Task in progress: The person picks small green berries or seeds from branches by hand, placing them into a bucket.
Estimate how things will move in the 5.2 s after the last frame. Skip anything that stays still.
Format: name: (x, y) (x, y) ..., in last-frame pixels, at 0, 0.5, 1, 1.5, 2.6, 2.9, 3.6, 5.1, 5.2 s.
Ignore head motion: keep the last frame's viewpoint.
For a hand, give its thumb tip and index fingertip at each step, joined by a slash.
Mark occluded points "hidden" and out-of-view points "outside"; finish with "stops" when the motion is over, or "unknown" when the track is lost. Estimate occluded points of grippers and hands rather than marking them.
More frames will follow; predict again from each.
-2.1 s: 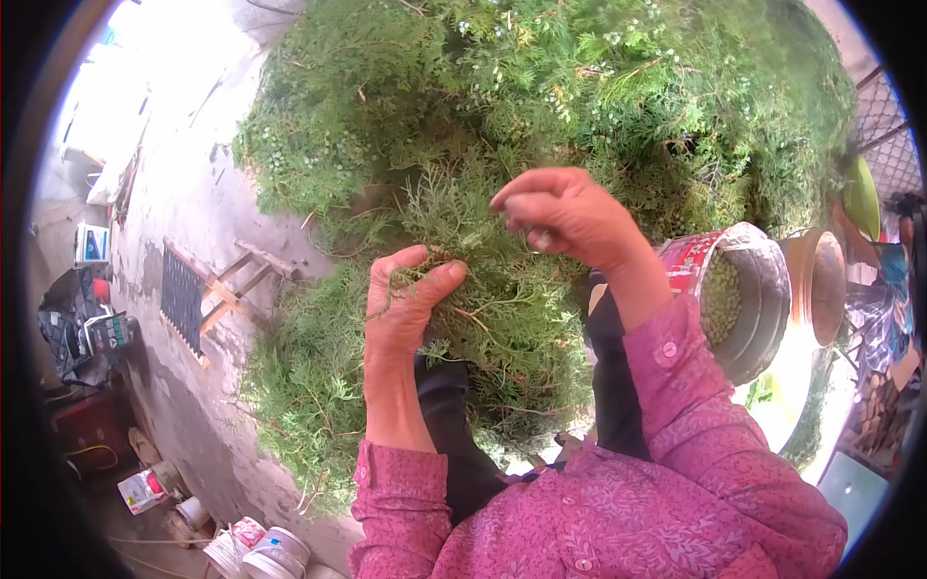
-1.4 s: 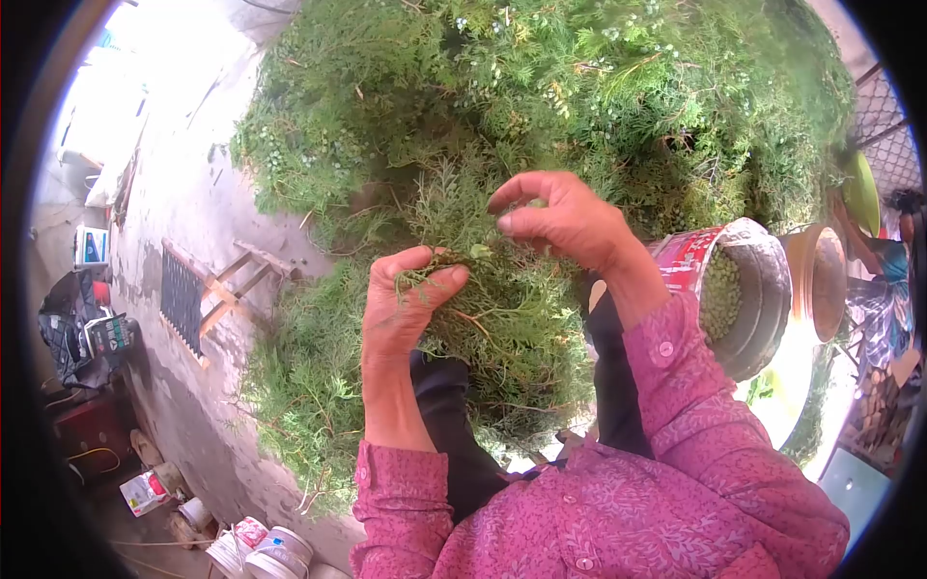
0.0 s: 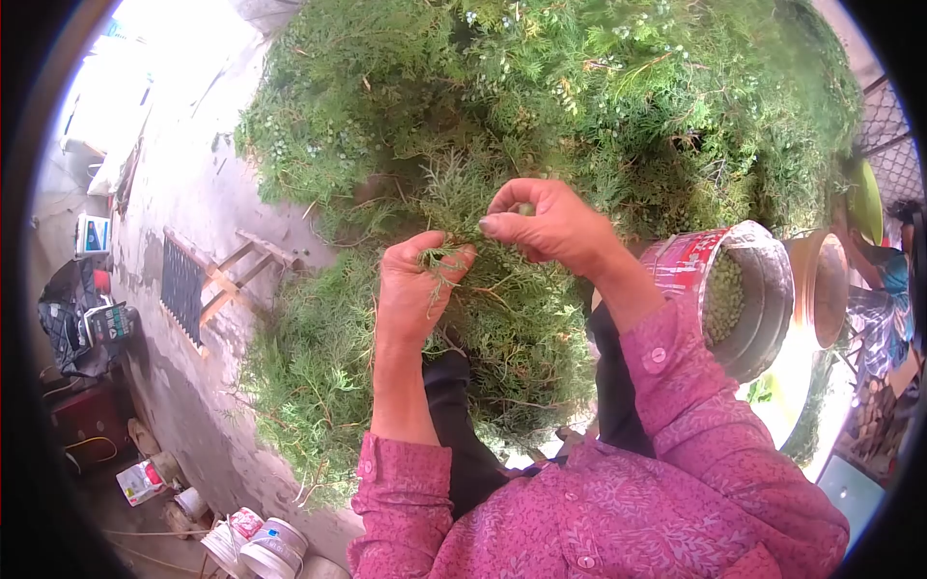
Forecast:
leafy cypress branch: (471, 239) (472, 260) (310, 312) hidden hidden hidden hidden hidden hidden
leafy cypress branch: hidden hidden hidden hidden (492, 241) (483, 216) (437, 194) (426, 190) (427, 187)
handful of green berries: (524, 211) (515, 221) (593, 175) (745, 254) hidden hidden hidden hidden hidden
left hand: (470, 249)/(463, 251) (462, 256)/(431, 237) (303, 335)/(290, 324) (341, 409)/(303, 381) (415, 283)/(391, 264) (440, 294)/(414, 262) (438, 226)/(441, 217) (410, 213)/(431, 205) (397, 207)/(424, 191)
right hand: (484, 223)/(493, 221) (482, 243)/(486, 237) (584, 142)/(573, 149) (753, 232)/(744, 212) (521, 267)/(535, 263) (526, 250)/(543, 249) (477, 292)/(482, 286) (473, 271)/(489, 269) (470, 275)/(487, 272)

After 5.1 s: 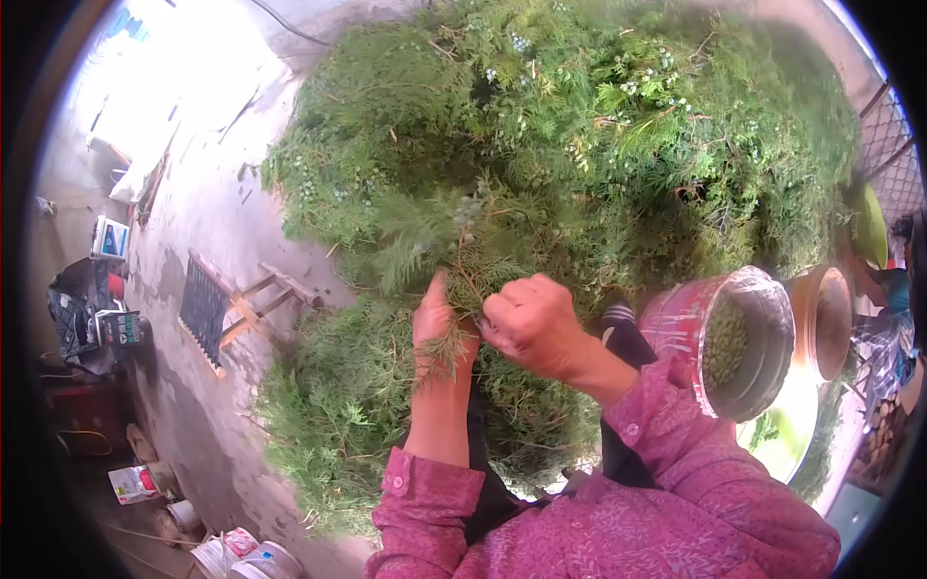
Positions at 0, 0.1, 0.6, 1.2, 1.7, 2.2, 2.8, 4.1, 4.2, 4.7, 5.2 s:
leafy cypress branch: (452, 246) (453, 244) (432, 242) (433, 219) (458, 225) (464, 220) (486, 229) (497, 235) (496, 237) (497, 238) (490, 243)
left hand: (436, 265)/(454, 259) (426, 260)/(449, 247) (416, 266)/(419, 262) (397, 264)/(407, 263) (437, 270)/(445, 267) (439, 271)/(445, 275) (456, 278)/(463, 277) (477, 286)/(478, 289) (463, 286)/(468, 289) (462, 291)/(468, 289) (467, 295)/(467, 288)
right hand: (491, 319)/(505, 318) (488, 323)/(503, 320) (536, 247)/(538, 254) (551, 239)/(547, 239) (558, 222)/(553, 219) (601, 192)/(597, 194) (583, 194)/(580, 193) (588, 194)/(592, 203) (620, 180)/(618, 188) (610, 178)/(586, 183) (597, 190)/(594, 188)

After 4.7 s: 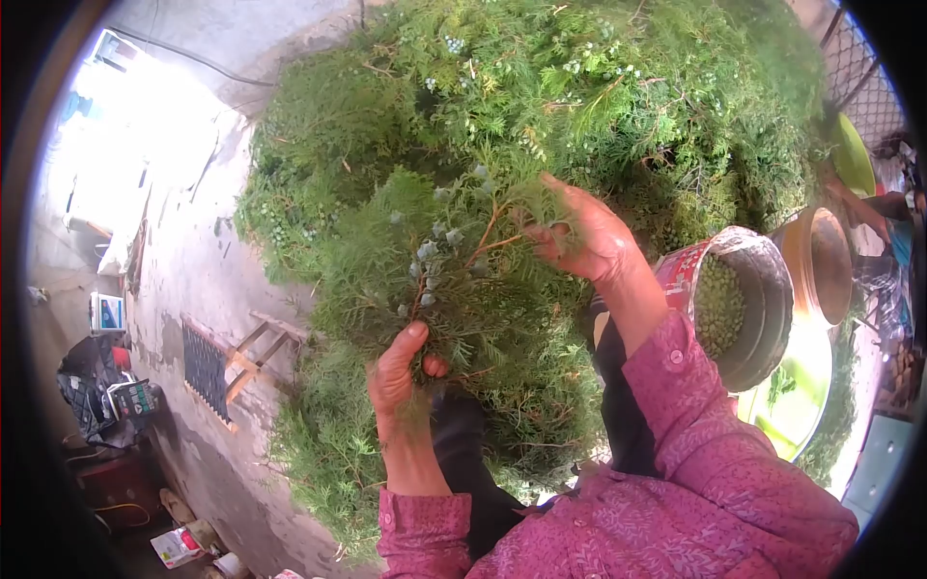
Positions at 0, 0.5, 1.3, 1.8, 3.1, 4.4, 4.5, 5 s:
leafy cypress branch: (442, 263) (436, 270) (450, 273) (447, 287) (422, 302) (423, 289) (429, 285) (432, 280)
handful of green berries: hidden hidden hidden (556, 225) (576, 208) (565, 205) (553, 214) (504, 254)
left hand: (416, 324)/(424, 318) (422, 327)/(424, 318) (451, 332)/(427, 309) (425, 342)/(404, 316) (403, 353)/(385, 332) (415, 334)/(393, 318) (419, 332)/(395, 315) (426, 329)/(403, 311)
right hand: (546, 175)/(526, 184) (536, 190)/(535, 188) (567, 169)/(574, 171) (543, 197)/(535, 194) (569, 182)/(564, 184) (570, 166)/(550, 176) (506, 217)/(503, 223) (483, 266)/(487, 246)

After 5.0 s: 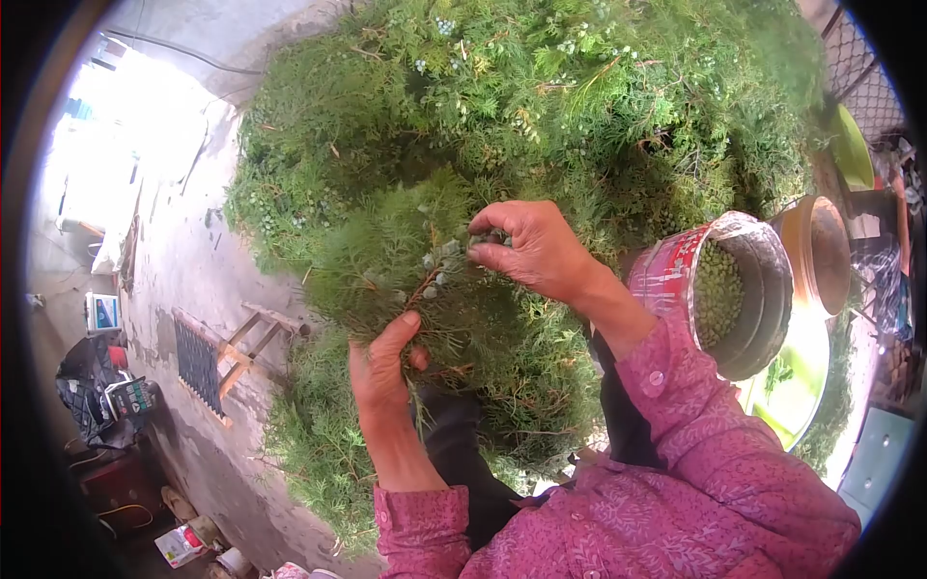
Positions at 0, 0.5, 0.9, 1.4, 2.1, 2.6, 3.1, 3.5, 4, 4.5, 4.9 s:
leafy cypress branch: (420, 266) (412, 258) (424, 258) (429, 255) (426, 252) (422, 255) (435, 310) (494, 516) outside outside (461, 574)
handful of green berries: (495, 237) (524, 227) (494, 241) (494, 243) (495, 246) (610, 263) (712, 283) hidden hidden hidden hidden
left hand: (414, 318)/(391, 299) (401, 302)/(405, 307) (407, 302)/(412, 305) (411, 303)/(413, 305) (404, 296)/(413, 302) (399, 300)/(412, 299) (410, 393)/(427, 376) (461, 547)/(471, 541) outside outside outside/(477, 570)
right hand: (474, 251)/(477, 229) (509, 198)/(500, 203) (469, 258)/(476, 243) (488, 209)/(494, 220) (475, 262)/(460, 238) (469, 281)/(460, 254) (717, 240)/(715, 230) (745, 343)/(741, 328) outside outside outside

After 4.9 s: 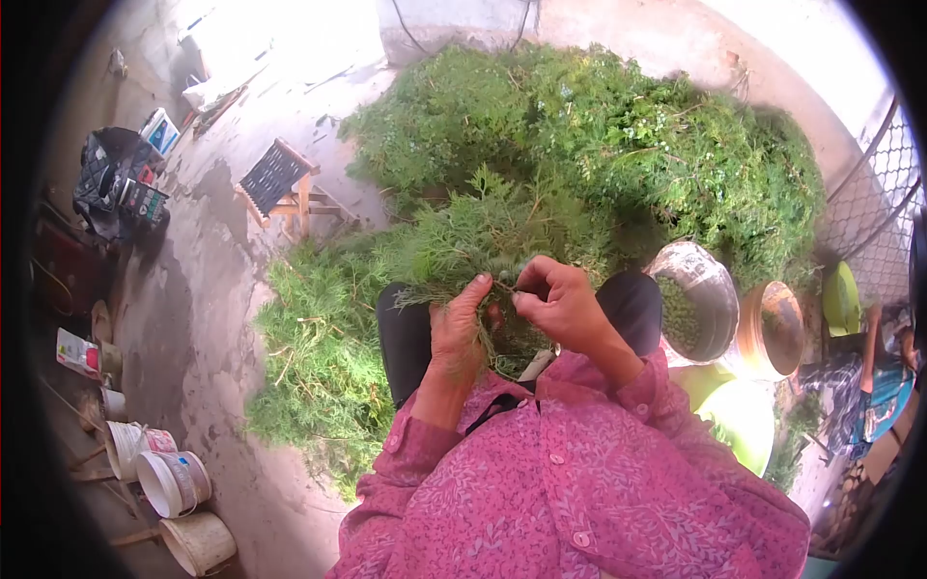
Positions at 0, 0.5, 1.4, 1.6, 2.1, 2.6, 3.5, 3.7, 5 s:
leafy cypress branch: (481, 246) (469, 246) (476, 249) (478, 250) (483, 251) (446, 233) (500, 250) stops
handful of green berries: hidden hidden hidden hidden hidden (571, 360) hidden hidden (524, 285)
left hand: (488, 280)/(482, 271) (459, 277)/(459, 283) (477, 289)/(465, 274) (476, 284)/(475, 281) (488, 289)/(473, 266) (440, 272)/(426, 259) (511, 288)/(490, 274) (505, 293)/(496, 281) (505, 299)/(494, 277)
right hand: (521, 294)/(527, 285) (573, 271)/(567, 276) (525, 290)/(525, 257) (527, 298)/(529, 276) (525, 310)/(520, 302) (564, 332)/(539, 349) (563, 287)/(568, 264) (522, 294)/(531, 279) (512, 289)/(514, 273)

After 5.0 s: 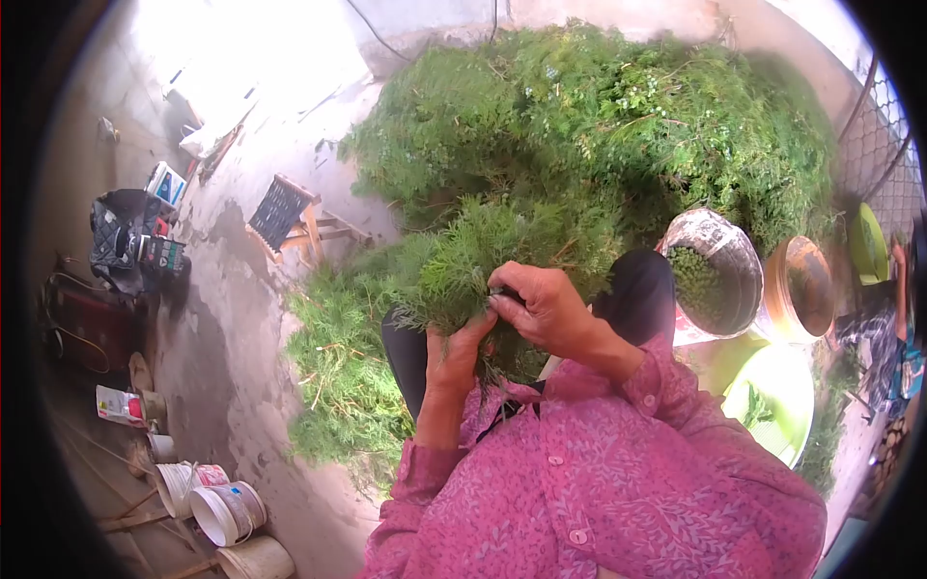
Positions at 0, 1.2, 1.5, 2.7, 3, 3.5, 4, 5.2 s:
leafy cypress branch: (478, 268) (466, 262) (473, 261) (451, 272) (456, 273) (447, 277) (439, 276) (449, 279)
handful of green berries: (507, 295) (529, 275) (534, 270) (523, 280) (531, 267) (546, 242) (479, 276) hidden
left hand: (492, 310)/(480, 289) (500, 311)/(487, 288) (470, 298)/(485, 280) (473, 307)/(462, 290) (461, 288)/(462, 288) (460, 307)/(452, 286) (485, 320)/(463, 289) (484, 338)/(456, 304)
right hand: (496, 301)/(496, 284) (493, 299)/(496, 271) (515, 288)/(509, 277) (504, 295)/(510, 277) (507, 304)/(514, 288) (554, 224)/(543, 223) (469, 292)/(469, 268) (503, 243)/(513, 231)

